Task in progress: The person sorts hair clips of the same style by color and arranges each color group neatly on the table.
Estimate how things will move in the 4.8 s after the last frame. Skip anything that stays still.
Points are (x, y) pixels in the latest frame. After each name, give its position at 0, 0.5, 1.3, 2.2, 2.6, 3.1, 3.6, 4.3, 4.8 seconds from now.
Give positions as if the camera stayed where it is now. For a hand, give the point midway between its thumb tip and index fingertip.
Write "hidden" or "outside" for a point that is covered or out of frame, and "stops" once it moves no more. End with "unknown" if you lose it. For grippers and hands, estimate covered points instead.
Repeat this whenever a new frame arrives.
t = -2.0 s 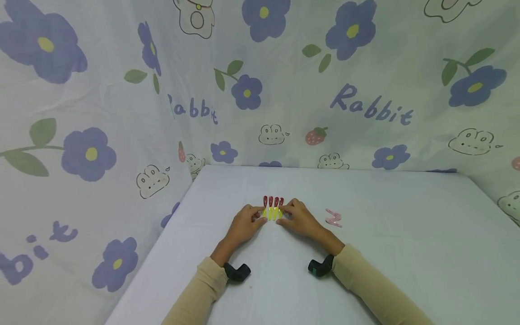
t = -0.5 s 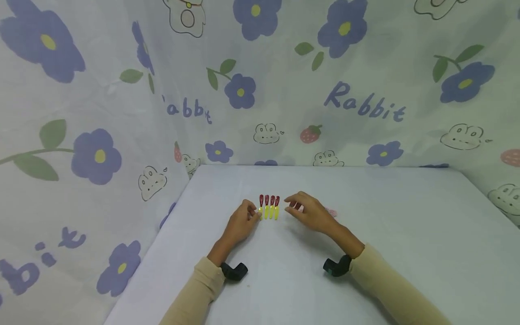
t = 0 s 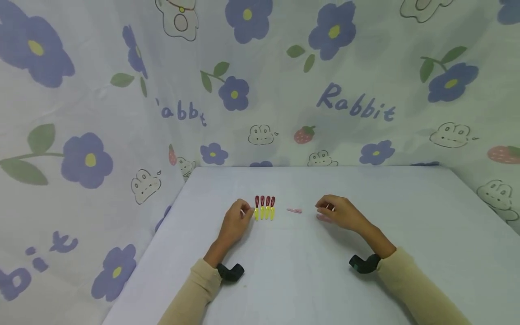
pink snap hair clip: (295, 210) (295, 210) hidden (300, 208) (289, 208) (267, 215) (254, 223) stops
pink snap hair clip: hidden hidden hidden hidden (315, 208) (305, 210) (295, 214) (272, 221) (268, 222)
left hand: (246, 211) (271, 209) (299, 213) (300, 208) (288, 211) (265, 218) (252, 227) stops
right hand: (314, 212) (317, 217) (316, 218) (315, 212) (308, 209) (297, 211) (287, 215) (265, 223) (261, 224)

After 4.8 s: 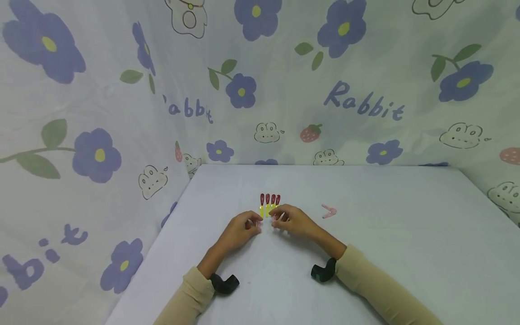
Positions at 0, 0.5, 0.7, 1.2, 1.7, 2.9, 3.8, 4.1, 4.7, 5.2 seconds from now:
right hand: (266, 222) (264, 222) (263, 222) (262, 224) (261, 225) (260, 223) (261, 225) (261, 224) (260, 222) (298, 215)

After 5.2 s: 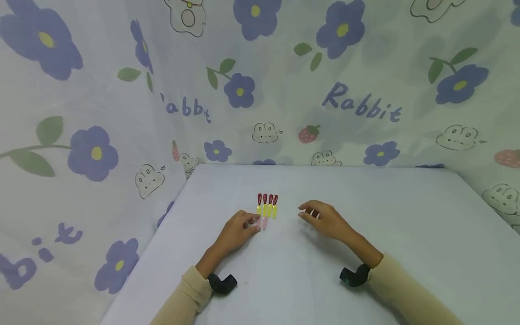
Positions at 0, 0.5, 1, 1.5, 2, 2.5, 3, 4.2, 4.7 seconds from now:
pink snap hair clip: (327, 215) (327, 215) (327, 215) (327, 215) (325, 215) (326, 214) (324, 211) (311, 206) (303, 216)
right hand: (295, 215) (333, 207) (328, 214) (328, 216) (328, 217) (329, 218) (327, 216) (302, 203) (296, 209)

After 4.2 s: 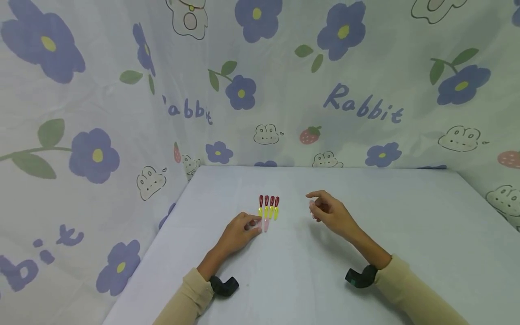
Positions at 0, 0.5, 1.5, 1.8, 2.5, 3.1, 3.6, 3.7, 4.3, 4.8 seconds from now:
pink snap hair clip: (313, 208) (305, 217) (297, 220) (293, 219) (276, 223) (271, 225) stops
right hand: (303, 204) (298, 211) (290, 219) (285, 219) (269, 225) (266, 227) stops

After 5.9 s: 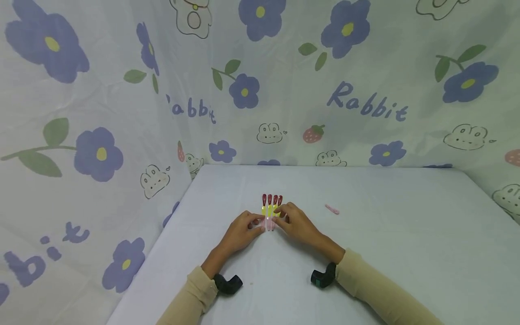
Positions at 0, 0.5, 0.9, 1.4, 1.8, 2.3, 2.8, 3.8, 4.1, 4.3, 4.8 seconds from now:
right hand: (269, 220) (290, 217) (315, 209) (336, 209) (336, 211) (335, 212) (334, 213) (336, 213) (332, 210) (330, 209) (322, 210)

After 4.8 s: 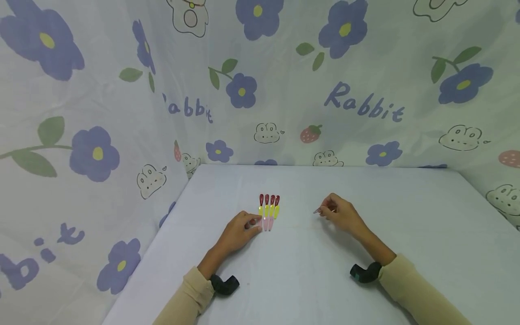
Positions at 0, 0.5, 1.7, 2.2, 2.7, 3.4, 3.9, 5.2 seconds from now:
pink snap hair clip: (319, 209) (318, 210) (311, 210) (308, 214) (298, 215) (282, 221) (277, 223) (275, 223)
right hand: (319, 210) (311, 207) (306, 211) (301, 216) (291, 219) (274, 225) (269, 228) (268, 227)

